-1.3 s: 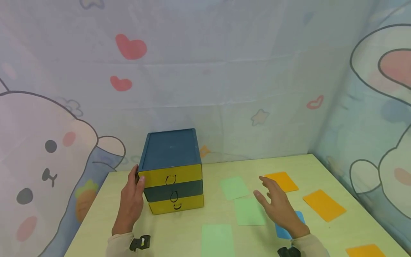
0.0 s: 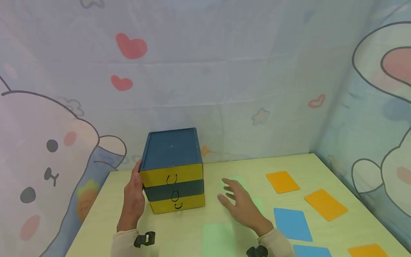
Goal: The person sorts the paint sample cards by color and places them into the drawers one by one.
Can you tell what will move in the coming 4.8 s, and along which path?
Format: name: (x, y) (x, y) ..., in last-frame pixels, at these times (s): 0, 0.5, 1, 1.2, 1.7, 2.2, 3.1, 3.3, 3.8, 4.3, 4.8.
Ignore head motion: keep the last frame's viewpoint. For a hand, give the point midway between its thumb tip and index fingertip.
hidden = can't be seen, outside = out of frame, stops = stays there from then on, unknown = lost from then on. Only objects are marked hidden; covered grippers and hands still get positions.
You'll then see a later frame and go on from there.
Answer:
yellow drawer with black loop handle: (172, 174) (172, 174) (172, 174) (172, 174) (172, 174) (172, 174) (171, 175) (172, 177) (172, 185) (171, 193) (171, 202)
right hand: (217, 182) (196, 190) (185, 191) (181, 188) (173, 186) (170, 182) (169, 179) (169, 182) (170, 190) (171, 200) (170, 209)

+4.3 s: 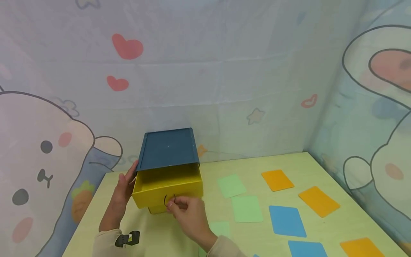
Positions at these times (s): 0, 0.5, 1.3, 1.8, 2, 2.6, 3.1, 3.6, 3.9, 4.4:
yellow drawer with black loop handle: (168, 192) (168, 202) (167, 210) (168, 214) stops
light green paint sample card: (221, 229) (221, 229) (221, 229) (221, 229) (221, 229) (221, 229) (221, 229) (221, 229) (221, 229) (214, 246)
right hand: (168, 199) (167, 208) (167, 217) (170, 223) (171, 225) (173, 240) (196, 247) (212, 227) (214, 231) (214, 232)

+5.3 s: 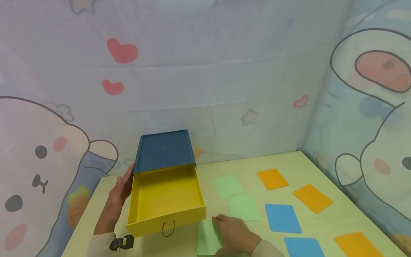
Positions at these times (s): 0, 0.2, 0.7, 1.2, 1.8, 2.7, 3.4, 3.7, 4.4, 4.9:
light green paint sample card: (210, 237) (210, 235) (215, 218) (218, 206) (222, 192) (211, 180) (191, 180) (185, 183) (174, 190) (173, 198)
right hand: (212, 231) (213, 228) (218, 214) (220, 203) (223, 190) (212, 178) (193, 177) (187, 178) (178, 186) (178, 193)

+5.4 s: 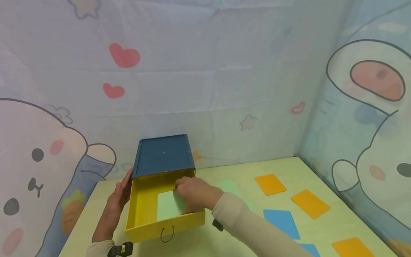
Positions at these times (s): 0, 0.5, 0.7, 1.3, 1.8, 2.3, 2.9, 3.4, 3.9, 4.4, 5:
light green paint sample card: (247, 205) (247, 205) (247, 205) (247, 205) (247, 205) (247, 205) (236, 212) (236, 212) (235, 213) (235, 214) (235, 206)
right hand: (179, 201) (181, 202) (179, 200) (183, 180) (206, 179) (230, 200) (239, 211) (241, 212) (241, 214) (242, 214) (241, 204)

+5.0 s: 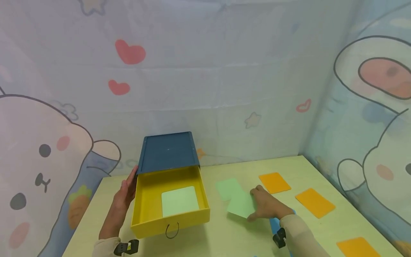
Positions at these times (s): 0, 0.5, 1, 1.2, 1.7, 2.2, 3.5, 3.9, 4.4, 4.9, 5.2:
light green paint sample card: (242, 204) (237, 194) (229, 181) (223, 174) (199, 175) (181, 189) (171, 188) stops
right hand: (245, 202) (240, 192) (231, 179) (227, 174) (204, 173) (188, 185) (181, 196) (179, 198) (180, 200) (177, 188) (181, 181)

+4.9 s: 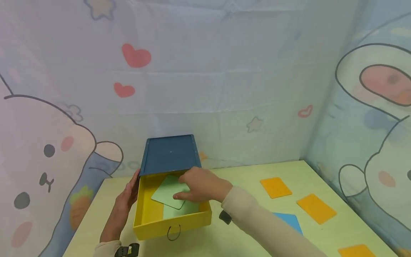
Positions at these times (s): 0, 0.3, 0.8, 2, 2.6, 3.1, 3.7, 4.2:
right hand: (179, 190) (183, 182) (202, 171) (227, 193) (228, 193) (231, 196) (232, 198) (234, 198)

